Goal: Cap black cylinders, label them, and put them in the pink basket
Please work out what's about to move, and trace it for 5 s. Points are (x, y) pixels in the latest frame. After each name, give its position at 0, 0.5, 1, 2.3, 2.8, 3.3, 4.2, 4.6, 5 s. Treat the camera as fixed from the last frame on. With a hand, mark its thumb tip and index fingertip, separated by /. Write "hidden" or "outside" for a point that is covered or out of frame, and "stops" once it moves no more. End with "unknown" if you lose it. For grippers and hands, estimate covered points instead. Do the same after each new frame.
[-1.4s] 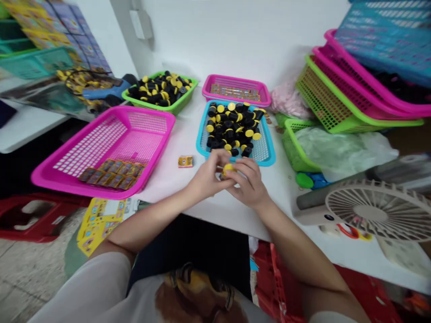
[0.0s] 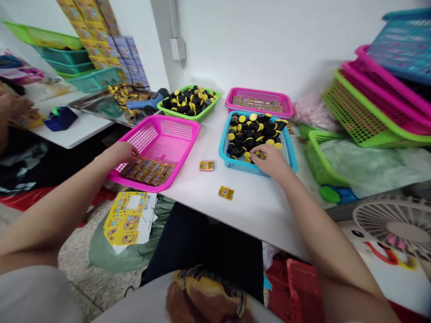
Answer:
black cylinder with yellow cap: hidden hidden (268, 162) (265, 170) (261, 172) (253, 168) (244, 177) stops
yellow printed label sleeve: (226, 192) (231, 196) (250, 214) (253, 172) (248, 172) (248, 171) hidden hidden hidden
left hand: (147, 160)/(138, 157) (224, 207)/(228, 187) (240, 214)/(254, 212) (256, 171)/(252, 178) (258, 182)/(261, 155) (257, 175)/(254, 144) (260, 189)/(260, 154) (260, 187)/(256, 159) (258, 183)/(250, 158)
right hand: (251, 156)/(248, 156) (248, 159)/(247, 155) (263, 166)/(264, 157) (263, 178)/(266, 162) (262, 179)/(262, 162) (247, 182)/(253, 163) (243, 186)/(242, 179) (240, 187)/(237, 179) (242, 185)/(237, 176)

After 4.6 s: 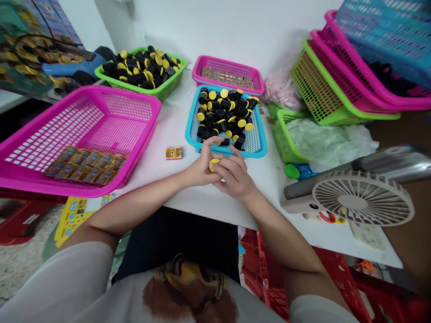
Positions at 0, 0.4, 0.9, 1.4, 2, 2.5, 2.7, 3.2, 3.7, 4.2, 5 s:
black cylinder with yellow cap: (213, 166) (214, 164) (212, 169) (183, 166) (129, 142) (129, 151) stops
black cylinder with yellow cap: hidden hidden hidden hidden hidden hidden (223, 139) (239, 148) (238, 154) (246, 148) (256, 151)
yellow printed label sleeve: hidden hidden hidden (183, 166) (132, 143) (129, 151) stops
yellow printed label sleeve: hidden hidden hidden hidden hidden hidden hidden (174, 152) (191, 170) (220, 171) (236, 162)
left hand: (230, 175)/(225, 143) (228, 170)/(218, 142) (224, 183)/(226, 148) (199, 174)/(190, 158) (139, 151)/(138, 152) (167, 195)/(175, 178) (173, 175)/(181, 164) (173, 164)/(181, 157) (181, 183)/(194, 175) (219, 168)/(223, 166) (230, 160)/(239, 140)
right hand: (210, 175)/(205, 168) (212, 173)/(205, 165) (211, 180)/(206, 173) (213, 179)/(217, 180) (235, 134)/(232, 130) (220, 153)/(220, 142) (219, 151)/(219, 148) (229, 152)/(233, 139) (229, 159)/(233, 146) (237, 154)/(244, 138) (267, 148)/(267, 156)

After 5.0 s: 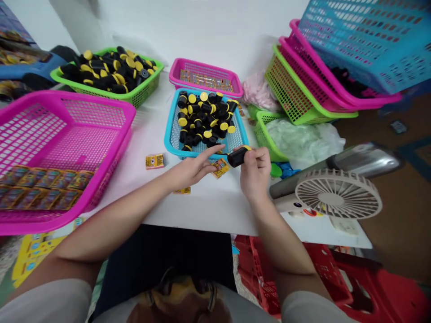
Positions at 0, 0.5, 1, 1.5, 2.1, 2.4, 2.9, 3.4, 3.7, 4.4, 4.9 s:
black cylinder with yellow cap: (238, 156) (230, 157) (214, 167) (211, 164) (202, 173) (199, 173) (202, 165) (209, 171) (209, 171) (199, 168) (202, 170)
yellow printed label sleeve: (220, 168) (217, 163) (209, 170) (204, 166) hidden hidden hidden hidden hidden hidden hidden
left hand: (214, 167)/(221, 146) (216, 168)/(215, 136) (219, 177)/(217, 142) (220, 177)/(211, 144) (222, 188)/(220, 154) (217, 173)/(206, 154) (217, 171)/(207, 146) (216, 176)/(216, 150) (216, 175)/(216, 148) (215, 176)/(209, 144) (221, 177)/(211, 143)
right hand: (248, 153)/(250, 160) (229, 161)/(239, 162) (219, 170)/(225, 169) (208, 180)/(211, 160) (202, 185)/(199, 173) (201, 183)/(198, 173) (208, 181)/(207, 160) (210, 180)/(213, 168) (209, 178)/(211, 168) (201, 183)/(199, 167) (206, 179)/(203, 171)

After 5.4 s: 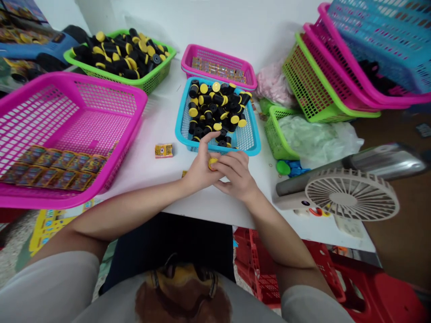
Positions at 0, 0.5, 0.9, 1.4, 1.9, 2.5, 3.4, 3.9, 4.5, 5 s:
black cylinder with yellow cap: (213, 164) (214, 167) (213, 169) (215, 158) (98, 139) (100, 143) (104, 149) stops
black cylinder with yellow cap: hidden hidden hidden hidden hidden (201, 130) (237, 137) (247, 138) (246, 147) (236, 154)
yellow printed label sleeve: hidden hidden hidden (212, 160) (98, 140) (100, 143) (104, 149) stops
yellow printed label sleeve: (185, 174) (185, 174) (185, 174) (185, 174) (185, 174) (185, 174) (204, 166) (213, 145) (218, 163) (217, 161)
left hand: (226, 170)/(221, 135) (233, 182)/(228, 138) (231, 186)/(233, 140) (222, 167)/(218, 157) (111, 140)/(98, 135) (136, 150)/(140, 138) (197, 177)/(200, 177) (221, 149)/(205, 152) (216, 160)/(209, 170) (217, 158)/(209, 173)
right hand: (212, 173)/(209, 166) (215, 182)/(211, 173) (216, 186)/(211, 176) (218, 169)/(224, 160) (224, 163)/(216, 161) (197, 141)/(198, 132) (234, 143)/(236, 130) (242, 144)/(253, 128) (248, 153)/(250, 138) (237, 160)/(238, 146)

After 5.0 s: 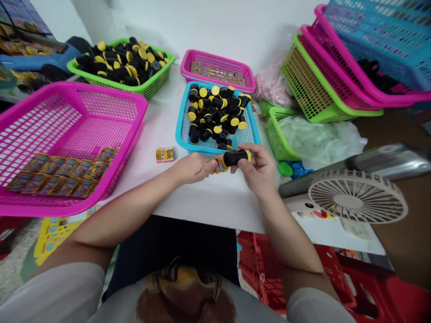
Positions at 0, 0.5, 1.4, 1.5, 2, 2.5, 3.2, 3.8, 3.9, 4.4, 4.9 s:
black cylinder with yellow cap: (236, 158) (231, 158) (228, 167) (225, 169) (225, 163) (225, 156) (217, 166) (213, 167) (215, 169) (221, 166) (81, 136)
yellow printed label sleeve: (218, 164) (216, 161) (214, 164) (213, 167) (217, 163) (218, 157) (216, 171) (218, 169) (218, 169) (220, 167) (80, 137)
left hand: (217, 162)/(210, 176) (211, 155)/(211, 164) (228, 180)/(229, 172) (225, 185)/(229, 176) (227, 174)/(224, 165) (228, 161)/(223, 157) (227, 173)/(227, 148) (225, 174)/(218, 140) (228, 179)/(223, 142) (233, 174)/(229, 159) (97, 146)/(96, 141)
right hand: (238, 163)/(238, 149) (229, 165)/(233, 151) (224, 180)/(226, 162) (222, 184)/(222, 164) (223, 175)/(222, 155) (221, 171)/(230, 159) (217, 175)/(216, 158) (211, 178)/(209, 167) (213, 180)/(210, 170) (220, 172)/(222, 166) (208, 181)/(204, 181)

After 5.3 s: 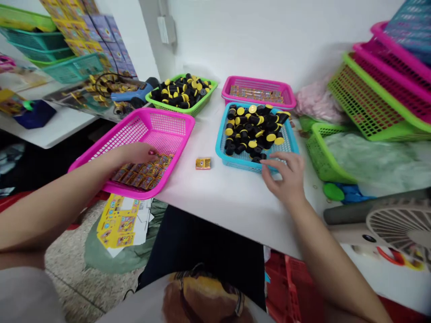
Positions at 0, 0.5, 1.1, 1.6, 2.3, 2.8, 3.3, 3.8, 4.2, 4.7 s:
black cylinder with yellow cap: hidden hidden (256, 151) (282, 164) (282, 166) (290, 164) (275, 173) (271, 174) (259, 178) (252, 171)
yellow printed label sleeve: (203, 163) (203, 163) (202, 164) (206, 163) (230, 186) (258, 174) (262, 182) (260, 178) (257, 177) (251, 169)
left hand: (157, 156)/(158, 159) (219, 205)/(226, 195) (200, 172)/(205, 167) (200, 167)/(202, 165) (221, 188)/(221, 192) (264, 179)/(260, 172) (254, 183)/(262, 159) (263, 183)/(256, 147) (265, 187)/(256, 148) unknown
right hand: (263, 166)/(259, 163) (248, 162)/(255, 148) (254, 160)/(259, 157) (277, 161)/(291, 168) (276, 168)/(288, 173) (286, 163)/(298, 172) (284, 171)/(282, 171) (266, 182)/(274, 180) (261, 180)/(266, 184) (245, 186)/(256, 177)

